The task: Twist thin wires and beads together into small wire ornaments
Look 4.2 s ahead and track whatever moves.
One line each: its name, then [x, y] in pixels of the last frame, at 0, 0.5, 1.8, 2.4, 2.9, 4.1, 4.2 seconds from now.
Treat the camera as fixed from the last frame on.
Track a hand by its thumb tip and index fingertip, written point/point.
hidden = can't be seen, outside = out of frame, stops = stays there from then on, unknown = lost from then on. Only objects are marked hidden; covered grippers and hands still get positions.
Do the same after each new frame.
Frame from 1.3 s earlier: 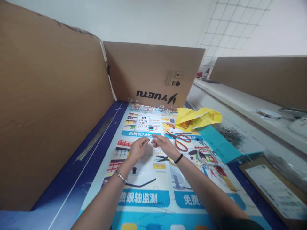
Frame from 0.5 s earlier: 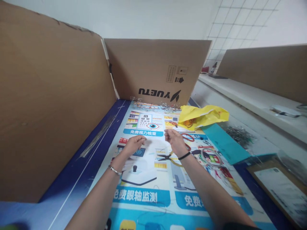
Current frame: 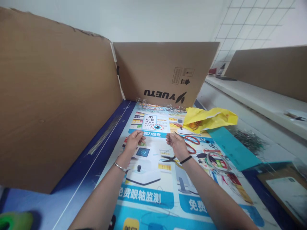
thin wire ornament with beads: [150, 135] [150, 134] [146, 136] [158, 138] [150, 135] [144, 135] [146, 136]
left hand: [144, 134]/[144, 135] [144, 133]/[144, 133] [141, 137]/[141, 139] [153, 139]/[154, 135] [147, 134]/[149, 134] [143, 133]/[146, 135] [144, 133]/[146, 135]
right hand: [171, 134]/[169, 135] [170, 135]/[168, 135] [181, 130]/[181, 131] [167, 135]/[164, 137] [181, 146]/[179, 146] [177, 157]/[176, 157] [182, 165]/[182, 167]

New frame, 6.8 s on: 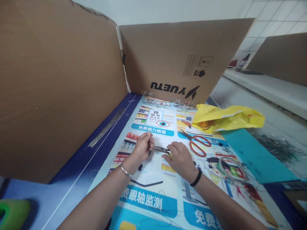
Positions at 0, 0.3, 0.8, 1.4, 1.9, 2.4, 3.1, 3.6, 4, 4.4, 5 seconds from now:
yellow-handled pliers: [166, 151] [166, 151] [165, 152] [163, 158] [164, 160] [164, 165] [169, 143] [172, 143] [175, 143] [174, 146] [175, 148]
thin wire ornament with beads: [153, 137] [153, 137] [153, 138] [155, 139] [156, 137] [149, 130] [162, 134] [188, 134] [175, 130] stops
left hand: [152, 131]/[152, 136] [153, 132]/[153, 136] [153, 133]/[153, 137] [155, 134]/[157, 138] [156, 135]/[158, 139] [149, 130]/[151, 128] [164, 135]/[162, 130] [193, 136]/[191, 131] [178, 129]/[174, 127] [175, 128]/[173, 129] [175, 129]/[175, 130]
right hand: [163, 155]/[167, 149] [163, 155]/[167, 150] [163, 156]/[168, 152] [162, 161]/[166, 163] [163, 162]/[173, 169] [163, 168]/[170, 172] [171, 148]/[172, 143] [172, 150]/[173, 141] [181, 143]/[181, 134] [179, 143]/[177, 138] [181, 142]/[178, 143]

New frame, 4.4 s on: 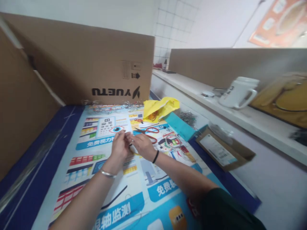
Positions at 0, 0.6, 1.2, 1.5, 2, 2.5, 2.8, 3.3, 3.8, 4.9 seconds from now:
thin wire ornament with beads: [126, 134] [127, 134] [148, 142] [148, 142] [148, 143] [148, 143] [149, 143] [149, 144] [150, 143] [156, 148]
left hand: [127, 131]/[125, 132] [127, 131]/[126, 132] [150, 141]/[148, 145] [150, 142]/[148, 145] [149, 141]/[148, 145] [150, 142]/[148, 146] [151, 143]/[149, 146] [151, 143]/[149, 146] [152, 143]/[151, 146] [157, 148]/[155, 153]
right hand: [133, 142]/[131, 138] [134, 141]/[132, 142] [179, 139]/[179, 142] [181, 141]/[181, 142] [180, 143]/[179, 142] [182, 137]/[182, 139] [188, 144]/[188, 146] [186, 145]/[186, 147] [185, 142]/[185, 144] [158, 147]/[156, 149]

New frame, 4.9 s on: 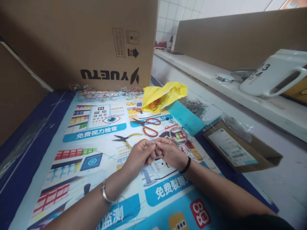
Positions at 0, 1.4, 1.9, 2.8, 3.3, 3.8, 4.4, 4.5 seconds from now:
thin wire ornament with beads: [154, 144] [154, 143] [153, 143] [150, 139] [154, 140] [158, 144] stops
left hand: [156, 144]/[153, 150] [156, 144]/[152, 149] [155, 143]/[152, 149] [147, 136]/[145, 145] [150, 140]/[152, 141] [155, 144]/[154, 146] [158, 148]/[158, 146] [158, 148]/[158, 146]
right hand: [157, 143]/[155, 144] [156, 142]/[155, 144] [155, 143]/[154, 144] [162, 137]/[159, 137] [166, 135]/[163, 136] [196, 134]/[194, 138] [186, 134]/[187, 137] [186, 135]/[186, 137]

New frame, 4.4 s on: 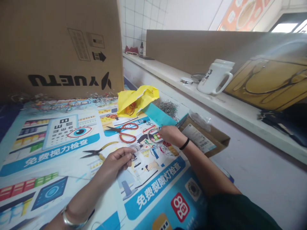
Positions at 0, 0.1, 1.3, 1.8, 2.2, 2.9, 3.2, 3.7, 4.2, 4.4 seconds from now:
left hand: [134, 154]/[135, 152] [134, 154]/[135, 152] [136, 155]/[135, 156] [134, 155]/[133, 157] [134, 155]/[132, 158] stops
right hand: [162, 134]/[163, 136] [162, 135]/[163, 137] [144, 143]/[145, 145] [138, 150]/[139, 153] [137, 151]/[138, 153] stops

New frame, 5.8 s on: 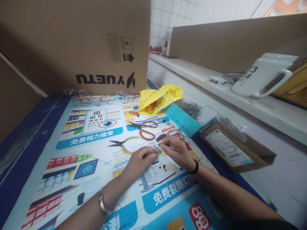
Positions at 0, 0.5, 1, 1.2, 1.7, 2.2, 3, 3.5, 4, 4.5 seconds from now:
left hand: [155, 154]/[155, 157] [154, 155]/[154, 158] [154, 155]/[154, 156] [154, 156]/[154, 156] [154, 155]/[154, 157] [155, 155]/[156, 157] [154, 157]/[156, 162] [153, 157]/[158, 160] [151, 158]/[156, 162] [149, 158]/[152, 163]
right hand: [161, 146]/[162, 150] [158, 153]/[158, 155] [176, 136]/[175, 139] [174, 137]/[174, 140] [172, 139]/[172, 139] [168, 139]/[169, 142] [158, 151]/[157, 153] [158, 151]/[157, 153] [157, 152]/[157, 154] [157, 154]/[158, 156]

